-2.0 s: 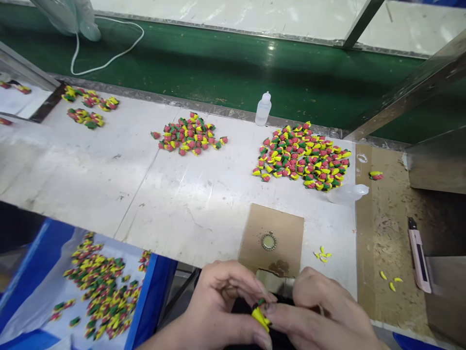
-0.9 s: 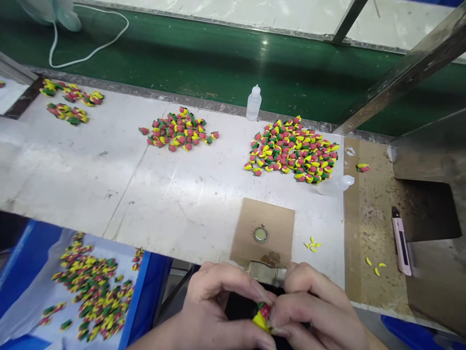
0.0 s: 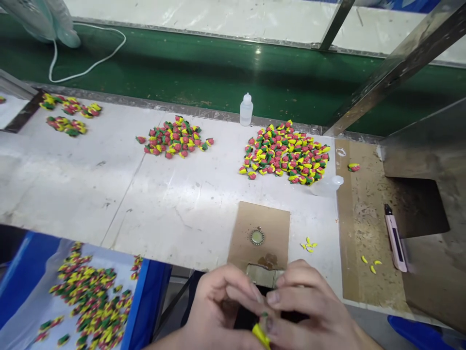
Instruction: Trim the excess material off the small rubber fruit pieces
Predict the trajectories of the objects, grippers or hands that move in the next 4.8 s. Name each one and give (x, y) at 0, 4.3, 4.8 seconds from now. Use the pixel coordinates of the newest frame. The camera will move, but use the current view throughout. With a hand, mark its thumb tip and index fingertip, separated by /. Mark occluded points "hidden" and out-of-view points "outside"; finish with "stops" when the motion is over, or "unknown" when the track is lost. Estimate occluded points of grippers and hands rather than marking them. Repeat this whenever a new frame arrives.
red, yellow and green rubber fruit cluster: hidden (243, 286) (229, 278)
small yellow rubber banana: hidden (276, 305) (262, 277)
left hand: outside/(250, 301) (275, 313)/(283, 302) (255, 278)/(260, 266)

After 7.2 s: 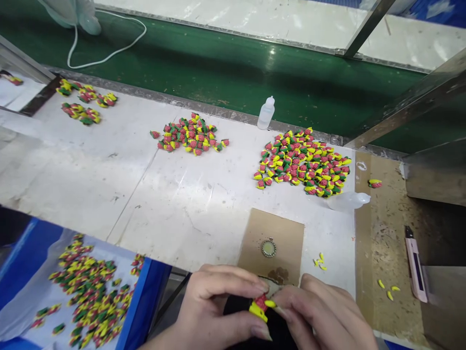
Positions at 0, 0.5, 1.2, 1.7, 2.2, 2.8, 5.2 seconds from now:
red, yellow and green rubber fruit cluster: (258, 307) (262, 314) (268, 318) (273, 320) (287, 341) outside hidden
small yellow rubber banana: hidden (277, 313) (274, 325) (283, 335) (294, 348) hidden hidden
left hand: (279, 342)/(268, 292) outside/(260, 299) outside/(269, 304) outside/(267, 304) outside/(285, 325) outside/(323, 340) (280, 282)/(285, 267)

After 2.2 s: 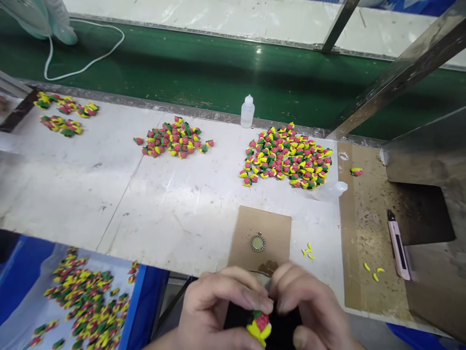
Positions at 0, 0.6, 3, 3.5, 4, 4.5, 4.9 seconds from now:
red, yellow and green rubber fruit cluster: (259, 327) (275, 335) hidden hidden hidden hidden hidden
red, yellow and green rubber fruit cluster: hidden hidden hidden (241, 308) (232, 275) (202, 251) (171, 232)
left hand: outside/(256, 311) outside/(294, 322) (258, 274)/(264, 258) (277, 329)/(293, 321) (245, 284)/(258, 267) (213, 252)/(207, 243) (170, 230)/(171, 226)
right hand: outside/(276, 315) (280, 339)/(256, 337) unknown

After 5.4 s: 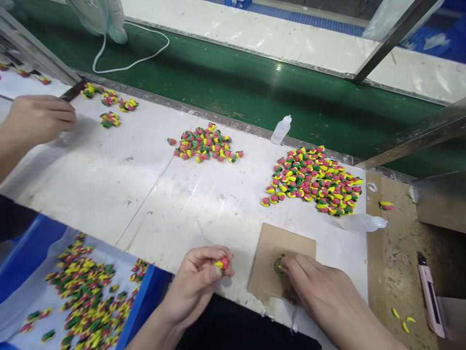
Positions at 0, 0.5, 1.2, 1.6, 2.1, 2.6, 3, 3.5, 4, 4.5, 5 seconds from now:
red, yellow and green rubber fruit cluster: (222, 263) (272, 322) (281, 327) (281, 330) (286, 332) (296, 342) (303, 343) outside outside outside outside
small yellow rubber banana: (280, 267) (282, 285) (286, 328) (291, 329) hidden hidden hidden hidden hidden hidden hidden
left hand: (223, 270)/(219, 256) outside/(268, 296) outside/(281, 320) outside/(282, 318) outside/(293, 321) outside/(295, 328) outside/(299, 340) outside outside outside outside

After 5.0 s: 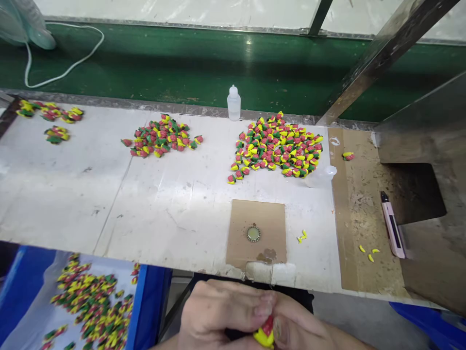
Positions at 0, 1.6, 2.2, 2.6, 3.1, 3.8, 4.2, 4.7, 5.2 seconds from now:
red, yellow and green rubber fruit cluster: hidden (151, 165) hidden hidden hidden (239, 303) hidden hidden hidden
small yellow rubber banana: hidden (308, 227) (299, 302) (282, 316) (278, 317) (272, 321) (267, 314) (262, 306) (255, 265)
left hand: outside/(280, 315) (163, 162)/(157, 161) (306, 319)/(325, 292) (285, 341)/(290, 317) outside/(301, 317) (274, 337)/(279, 323) (276, 341)/(282, 323) (273, 335)/(266, 310) (274, 332)/(264, 306)
right hand: (276, 338)/(232, 347) (322, 234)/(307, 230) (300, 297)/(286, 295) (280, 320)/(271, 318) (276, 314)/(268, 316) (279, 316)/(267, 310) (275, 301)/(272, 310) (260, 307)/(262, 310) (264, 295)/(259, 303)

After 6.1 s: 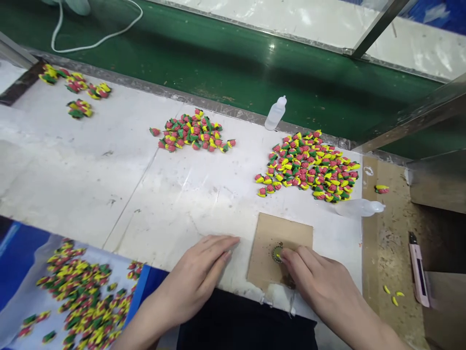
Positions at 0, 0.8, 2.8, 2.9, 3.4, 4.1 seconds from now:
red, yellow and green rubber fruit cluster: (216, 254) (214, 251) outside outside outside outside
small yellow rubber banana: (279, 257) (277, 258) outside outside outside outside
left hand: (228, 252)/(244, 243) (220, 255)/(219, 240) outside outside outside outside
right hand: (295, 261)/(284, 260) (291, 261)/(283, 259) outside outside outside outside

